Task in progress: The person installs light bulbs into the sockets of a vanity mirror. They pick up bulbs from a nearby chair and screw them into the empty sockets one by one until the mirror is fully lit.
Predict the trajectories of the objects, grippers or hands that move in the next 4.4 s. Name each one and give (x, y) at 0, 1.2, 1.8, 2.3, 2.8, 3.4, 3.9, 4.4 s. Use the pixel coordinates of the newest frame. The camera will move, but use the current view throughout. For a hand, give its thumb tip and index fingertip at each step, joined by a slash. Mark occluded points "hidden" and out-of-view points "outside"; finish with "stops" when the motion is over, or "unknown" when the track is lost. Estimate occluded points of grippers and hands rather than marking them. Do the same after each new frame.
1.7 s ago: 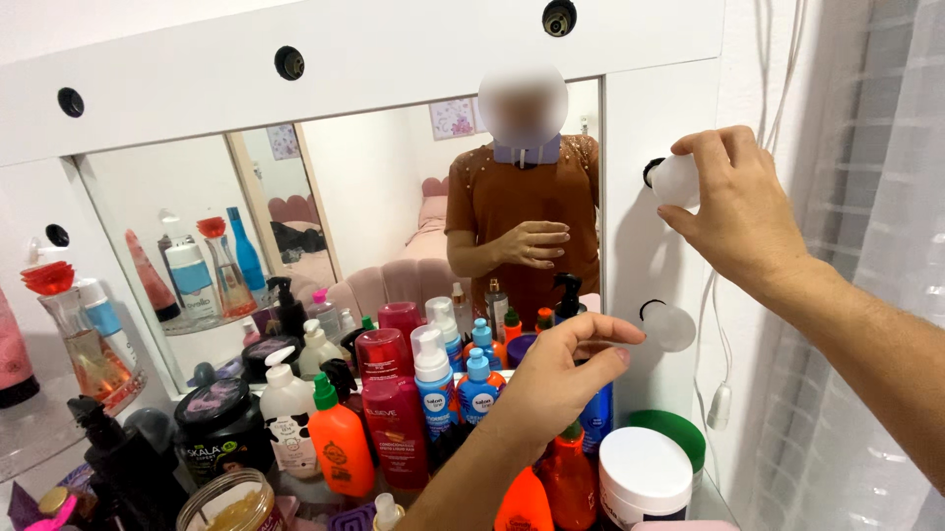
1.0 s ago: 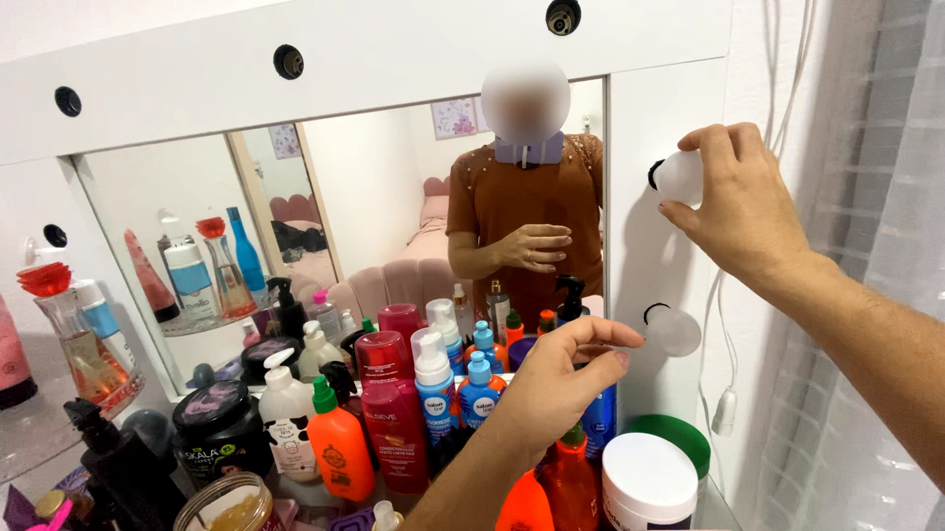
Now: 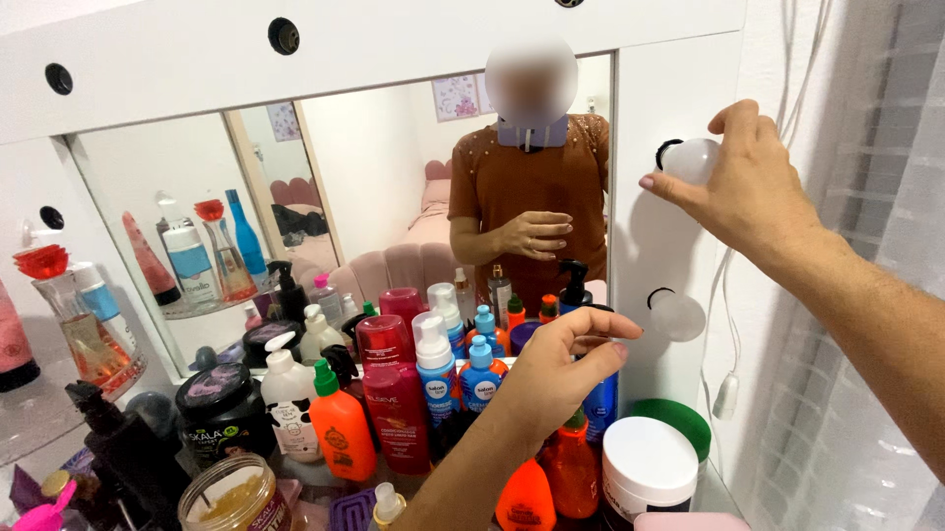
right hand: (652, 184)/(725, 128) (680, 199)/(694, 141) (664, 155)/(727, 142) (662, 193)/(694, 127) (660, 187)/(693, 132) (677, 192)/(677, 131) (667, 181)/(721, 126) (655, 181)/(690, 138)

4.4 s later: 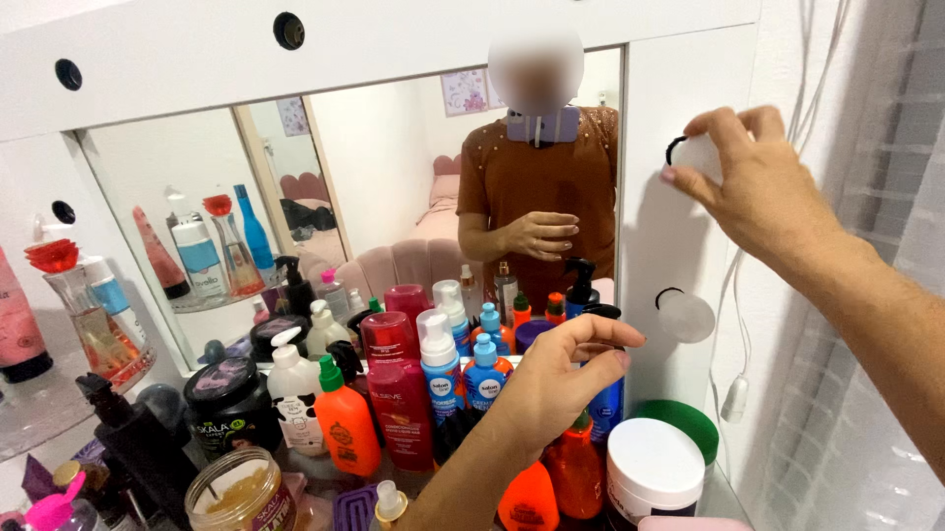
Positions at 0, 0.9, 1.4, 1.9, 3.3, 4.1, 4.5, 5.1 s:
right hand: (665, 180)/(701, 135) (656, 163)/(734, 100) (673, 179)/(729, 121) (658, 185)/(700, 121) (673, 167)/(739, 126) (673, 194)/(714, 122) (676, 154)/(745, 133) (697, 209)/(719, 124)

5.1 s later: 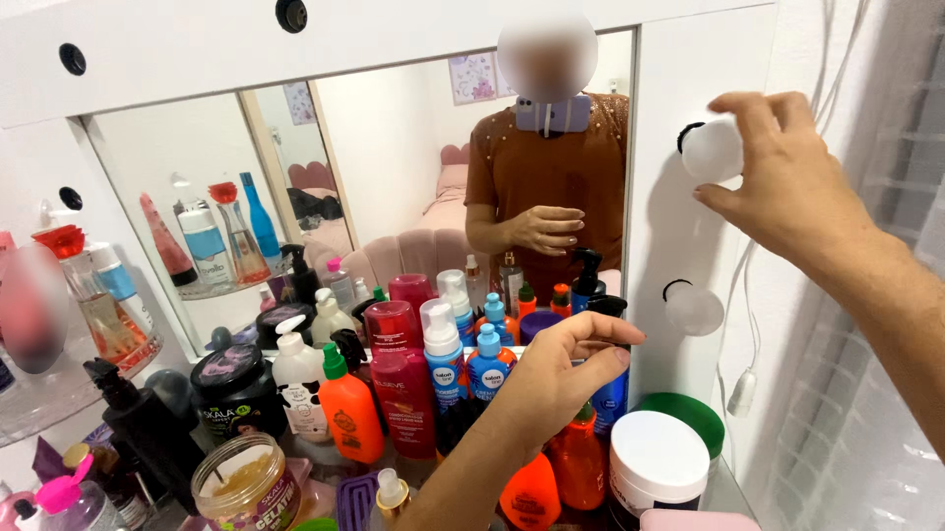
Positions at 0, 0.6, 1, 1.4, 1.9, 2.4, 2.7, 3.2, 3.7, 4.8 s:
white light bulb: (712, 150) (721, 141) (716, 145) (711, 148) (712, 147) (690, 160) (677, 164) (680, 154) (686, 157) (701, 151)
left hand: (624, 353)/(638, 342) (629, 358)/(640, 346) (627, 359)/(640, 346) (625, 356)/(636, 346) (629, 359)/(643, 349) (660, 359)/(674, 346) (667, 352)/(681, 339) (679, 336)/(694, 322) (692, 335)/(704, 322) (710, 335)/(714, 323)
right hand: (707, 203)/(732, 115) (687, 155)/(765, 138) (682, 157)/(765, 137) (685, 173)/(746, 122) (681, 145)/(756, 183) (677, 203)/(704, 121) (681, 199)/(685, 134) (650, 175)/(722, 149) (687, 197)/(699, 130) (708, 200)/(705, 124)

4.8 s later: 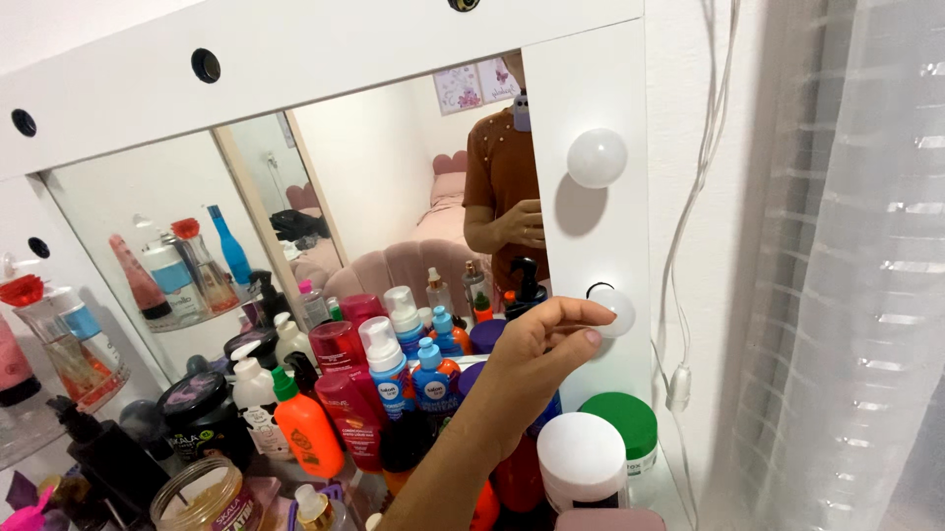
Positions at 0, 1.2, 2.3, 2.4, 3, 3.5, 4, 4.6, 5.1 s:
left hand: (594, 336)/(606, 323) (573, 330)/(585, 306) (517, 293)/(519, 254) (519, 297)/(521, 258) (520, 306)/(525, 267) (517, 307)/(522, 271) (515, 313)/(522, 277) (514, 313)/(525, 280) (528, 315)/(536, 283)
right hand: (609, 204)/(598, 132) (597, 192)/(592, 132) (596, 192)/(607, 125) (578, 188)/(622, 109) (584, 162)/(643, 135) (612, 196)/(603, 125) (608, 206)/(600, 120) (600, 202)/(618, 108) (584, 187)/(611, 114)

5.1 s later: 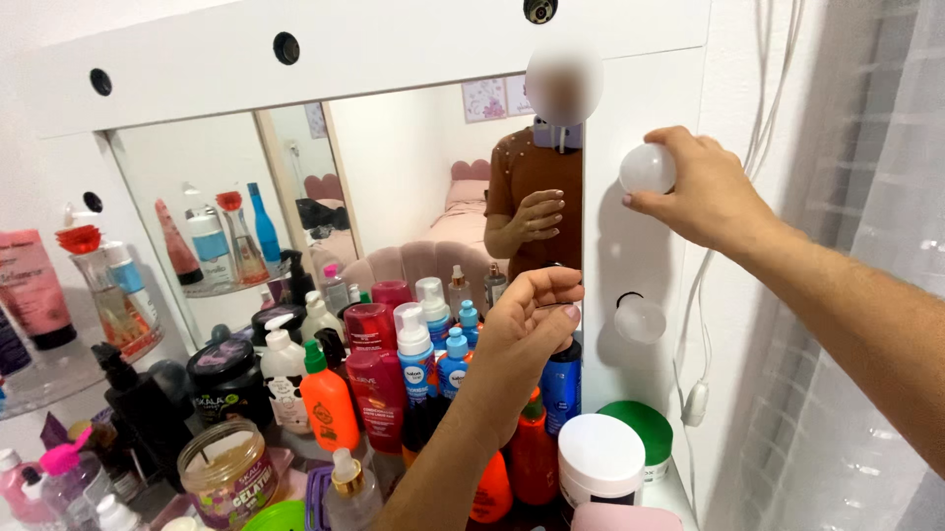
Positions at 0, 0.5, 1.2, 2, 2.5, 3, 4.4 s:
left hand: (572, 310)/(578, 282) (561, 312)/(555, 271) (539, 315)/(542, 276) (535, 317)/(540, 280) (538, 312)/(541, 273) (551, 317)/(551, 277) (558, 318)/(555, 276)
right hand: (623, 200)/(654, 136) (640, 217)/(615, 160) (616, 191)/(655, 126) (628, 199)/(671, 150) (648, 209)/(633, 154) (629, 185)/(676, 151) (629, 182)/(666, 146)

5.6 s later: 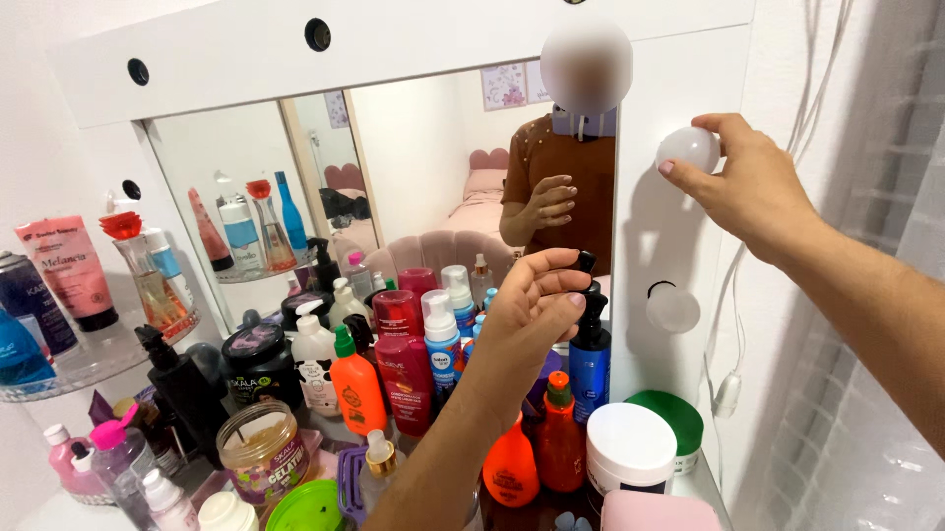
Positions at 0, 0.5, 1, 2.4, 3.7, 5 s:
white light bulb: (688, 153) (714, 139) (714, 139) hidden hidden hidden
left hand: (577, 299)/(576, 260) (587, 306)/(580, 264) (525, 394)/(520, 347) outside outside unknown
right hand: (666, 168)/(706, 129) (676, 227)/(686, 205) (577, 355)/(587, 347) outside outside unknown

